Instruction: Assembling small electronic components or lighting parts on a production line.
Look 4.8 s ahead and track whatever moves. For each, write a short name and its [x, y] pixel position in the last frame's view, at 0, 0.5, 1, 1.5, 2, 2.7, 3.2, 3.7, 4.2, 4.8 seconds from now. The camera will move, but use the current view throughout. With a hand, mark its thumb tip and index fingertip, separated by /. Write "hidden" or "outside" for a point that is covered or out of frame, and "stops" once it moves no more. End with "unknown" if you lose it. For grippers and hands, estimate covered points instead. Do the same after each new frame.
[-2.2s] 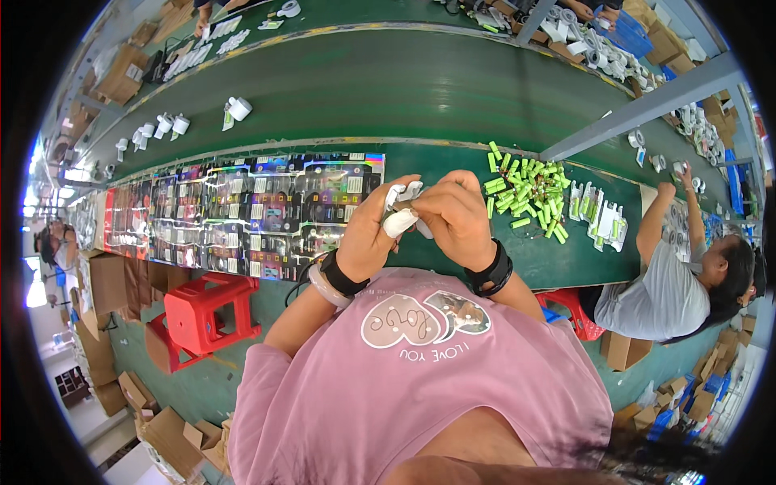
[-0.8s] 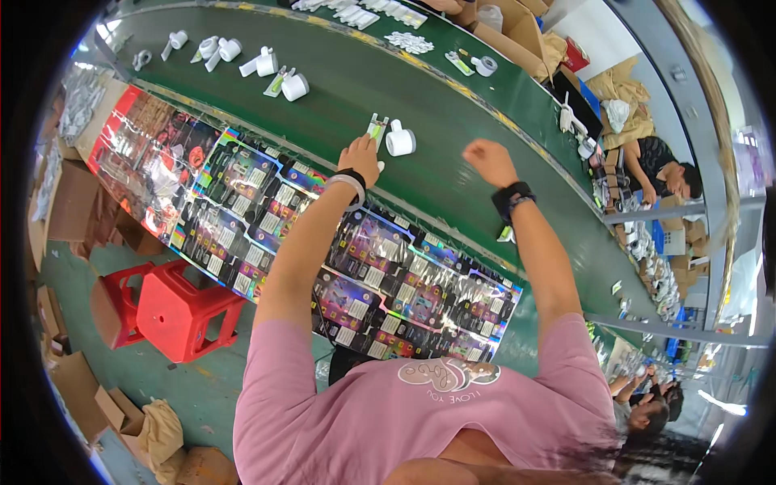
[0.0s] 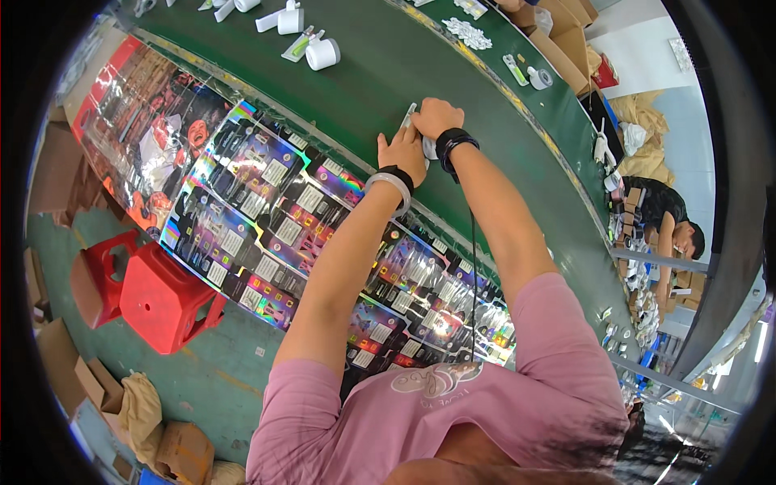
white casing with green battery: [407, 119] [415, 121] [415, 133] [415, 133] hidden hidden hidden hidden hidden hidden
round white lamp head: [429, 145] [446, 142] [446, 142] [446, 142] hidden hidden hidden hidden hidden hidden
bunch of white plastic casings: hidden hidden hidden hidden hidden [440, 435] [441, 433] [444, 440] [451, 446] [459, 460]
left hand: [420, 161]/[417, 131] [403, 140]/[400, 128] [448, 298]/[466, 290] [502, 398]/[504, 395] [498, 428]/[496, 424] [458, 427]/[464, 414] [459, 427]/[455, 415] [460, 443]/[452, 429] [465, 447]/[450, 439] [473, 463]/[459, 460]
right hand: [412, 116]/[424, 115] [466, 202]/[470, 190] [487, 404]/[485, 394] [484, 435]/[483, 432] [451, 476]/[448, 472] [427, 453]/[407, 454] [444, 450]/[425, 450] [453, 451]/[433, 446] [459, 457]/[441, 448] [467, 463]/[459, 456]

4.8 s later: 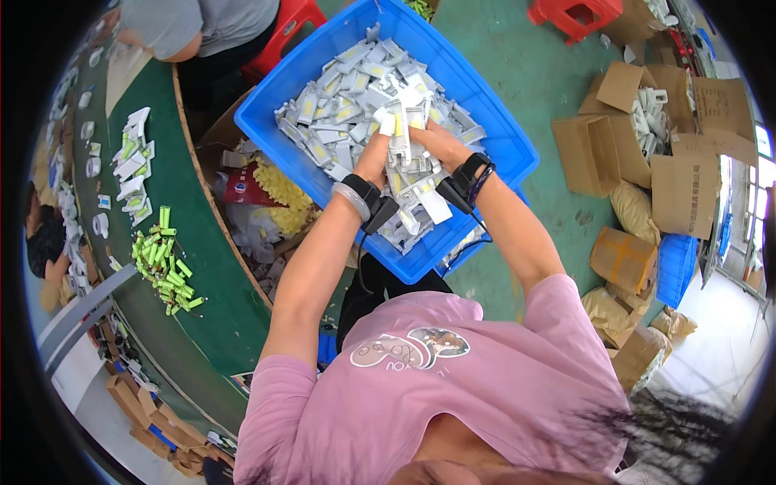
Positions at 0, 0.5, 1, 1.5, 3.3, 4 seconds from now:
bunch of white plastic casings: [409, 139] [391, 130] [210, 328] [257, 367] [265, 386] [259, 384]
left hand: [392, 115]/[411, 122] [365, 102]/[392, 94] [185, 343]/[192, 313] [240, 377]/[238, 366] [313, 386]/[305, 392] [296, 366]/[280, 370]
right hand: [400, 128]/[404, 117] [380, 114]/[385, 94] [195, 341]/[187, 317] [253, 370]/[248, 358] [281, 354]/[279, 357] [252, 307]/[238, 309]

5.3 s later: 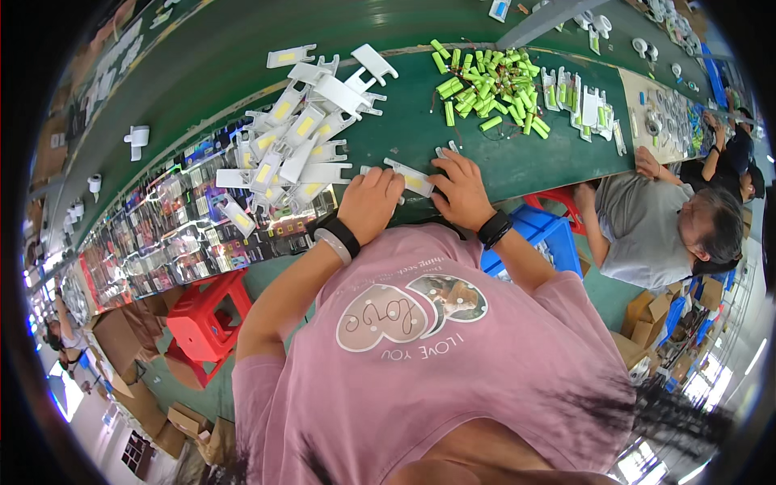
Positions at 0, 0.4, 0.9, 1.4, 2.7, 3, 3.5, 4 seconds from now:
white forked plastic casing: [451, 158] [442, 161] [457, 162] [466, 166] stops
white forked plastic casing: [412, 179] [413, 177] [435, 157] [443, 161] stops
white forked plastic casing: [370, 175] [389, 186] [415, 173] hidden hidden [426, 167] stops
white forked plastic casing: [325, 152] [325, 152] [325, 152] [331, 155] [405, 170] stops
white forked plastic casing: [321, 173] [321, 173] [319, 186] [339, 184] [357, 193] [357, 193] [357, 193] hidden
white forked plastic casing: hidden hidden hidden [343, 126] [347, 140] [351, 133] [351, 169] [348, 168]
left hand: [395, 200]/[401, 178] [387, 171]/[374, 146] [339, 213]/[349, 187] [320, 192]/[328, 170] [327, 219]/[316, 212] [331, 230]/[326, 222] [316, 239]/[315, 228] [335, 232]/[333, 224]
right hand: [439, 192]/[434, 181] [423, 205]/[428, 190] [417, 202]/[414, 187] [363, 158]/[358, 151] [357, 157]/[356, 143] [342, 159]/[343, 155] [350, 209]/[345, 200] [359, 193]/[352, 179]

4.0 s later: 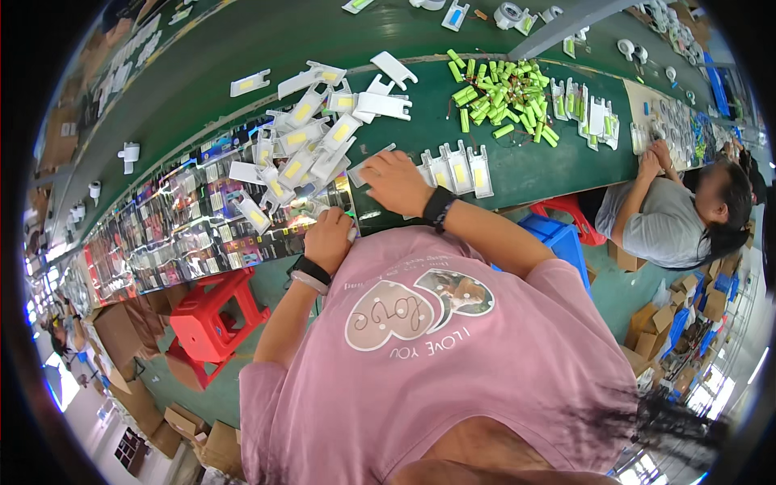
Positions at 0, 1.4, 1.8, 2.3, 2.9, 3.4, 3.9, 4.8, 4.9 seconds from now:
white forked plastic casing: [480, 173] [480, 173] [483, 159] [508, 162] [508, 162] [504, 173] [507, 166] [511, 170] [509, 172]
white forked plastic casing: [460, 170] [460, 170] [465, 160] [480, 153] [480, 153] [485, 158] [489, 163] [482, 156] [482, 156]
white forked plastic casing: [424, 173] [424, 173] [424, 173] [430, 168] [460, 159] [460, 159] [460, 159] hidden hidden
white forked plastic casing: hidden [406, 201] [414, 192] [419, 187] [425, 174] stops
white forked plastic casing: [365, 170] [386, 195] [395, 190] [401, 169] [397, 164] [397, 173] stops
white forked plastic casing: [318, 211] [364, 193] [373, 182] [375, 175] [371, 168] [373, 184] stops
left hand: [349, 232]/[347, 224] [375, 220]/[378, 195] [392, 213]/[388, 175] [409, 212]/[416, 180] [410, 205]/[411, 175] [475, 180]/[491, 141] [471, 185]/[482, 142] [464, 184]/[469, 138] [464, 184]/[468, 137]
right hand: [375, 195]/[368, 180] [404, 206]/[390, 171] [472, 178]/[473, 162] [439, 195]/[437, 179] [457, 197]/[459, 188] [486, 164]/[488, 161] [496, 176]/[498, 171] [505, 167]/[498, 168] [496, 165]/[489, 166]

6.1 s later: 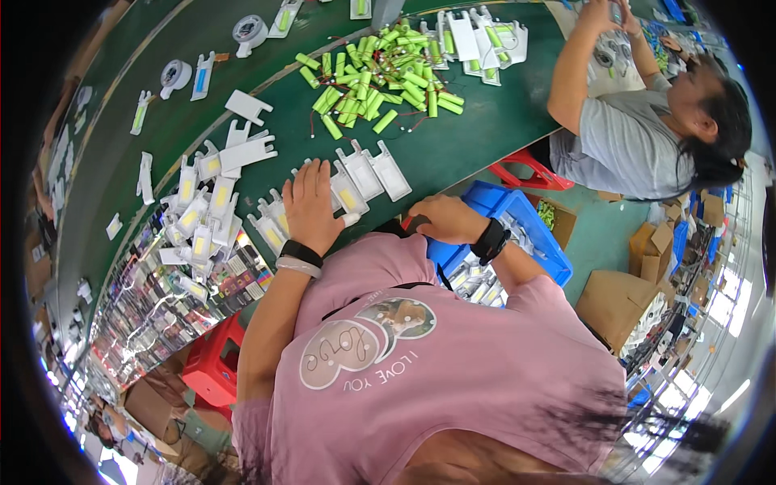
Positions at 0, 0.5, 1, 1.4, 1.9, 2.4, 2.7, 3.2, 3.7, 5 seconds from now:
white forked plastic casing: hidden hidden hidden [323, 194] [325, 203] [309, 186] stops
white forked plastic casing: [278, 216] [278, 216] [278, 216] hidden hidden hidden hidden hidden [284, 231] [266, 225]
left hand: [349, 213]/[325, 163] [350, 217]/[332, 171] [346, 216]/[332, 169] [323, 211]/[306, 164] [320, 210]/[296, 158] [322, 237]/[287, 182] [321, 237]/[294, 189] [319, 238]/[285, 187] [298, 234]/[266, 189] [297, 234]/[259, 192]
right hand: [420, 223]/[414, 216] [349, 190]/[345, 185] [356, 194]/[353, 190] [327, 186]/[327, 187] [320, 184]/[318, 177] [321, 202]/[321, 209] [310, 203]/[312, 199] [331, 232]/[331, 229] [288, 210]/[291, 207] [309, 234]/[307, 233]

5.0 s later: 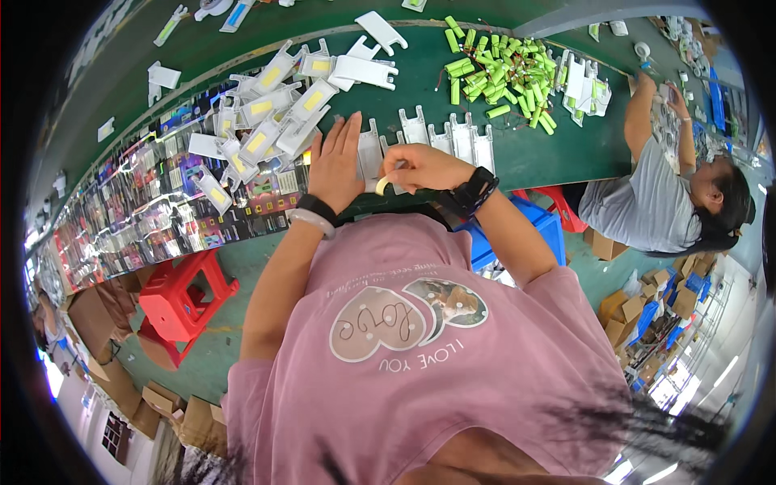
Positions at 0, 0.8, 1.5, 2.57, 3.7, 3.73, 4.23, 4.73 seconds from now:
white forked plastic casing: [483, 150] [483, 150] [483, 150] [500, 171] [618, 162] stops
white forked plastic casing: [462, 141] [462, 141] [462, 141] [480, 149] [609, 143] stops
white forked plastic casing: [441, 143] [441, 143] [441, 143] [465, 157] [600, 143] [600, 144] [596, 142] [594, 138]
white forked plastic casing: [415, 130] [415, 130] [415, 130] [440, 144] [598, 129] stops
white forked plastic casing: [395, 155] [395, 155] [395, 155] [426, 174] [589, 144] stops
white forked plastic casing: [370, 153] [370, 153] [370, 153] [408, 150] [576, 142] stops
white forked plastic casing: hidden [350, 171] [352, 162] [363, 150] [549, 127] [549, 128] [550, 138] [550, 141]
left hand: [366, 175]/[356, 115] [341, 184]/[336, 127] [350, 187]/[346, 129] [391, 197]/[413, 146] [556, 159]/[572, 130] [556, 159]/[572, 130] [552, 160]/[568, 138] [502, 151]/[512, 128]
right hand: [390, 179]/[386, 177] [351, 156]/[351, 152] [459, 219]/[461, 216] [422, 191]/[433, 155] [578, 154]/[590, 136] stops

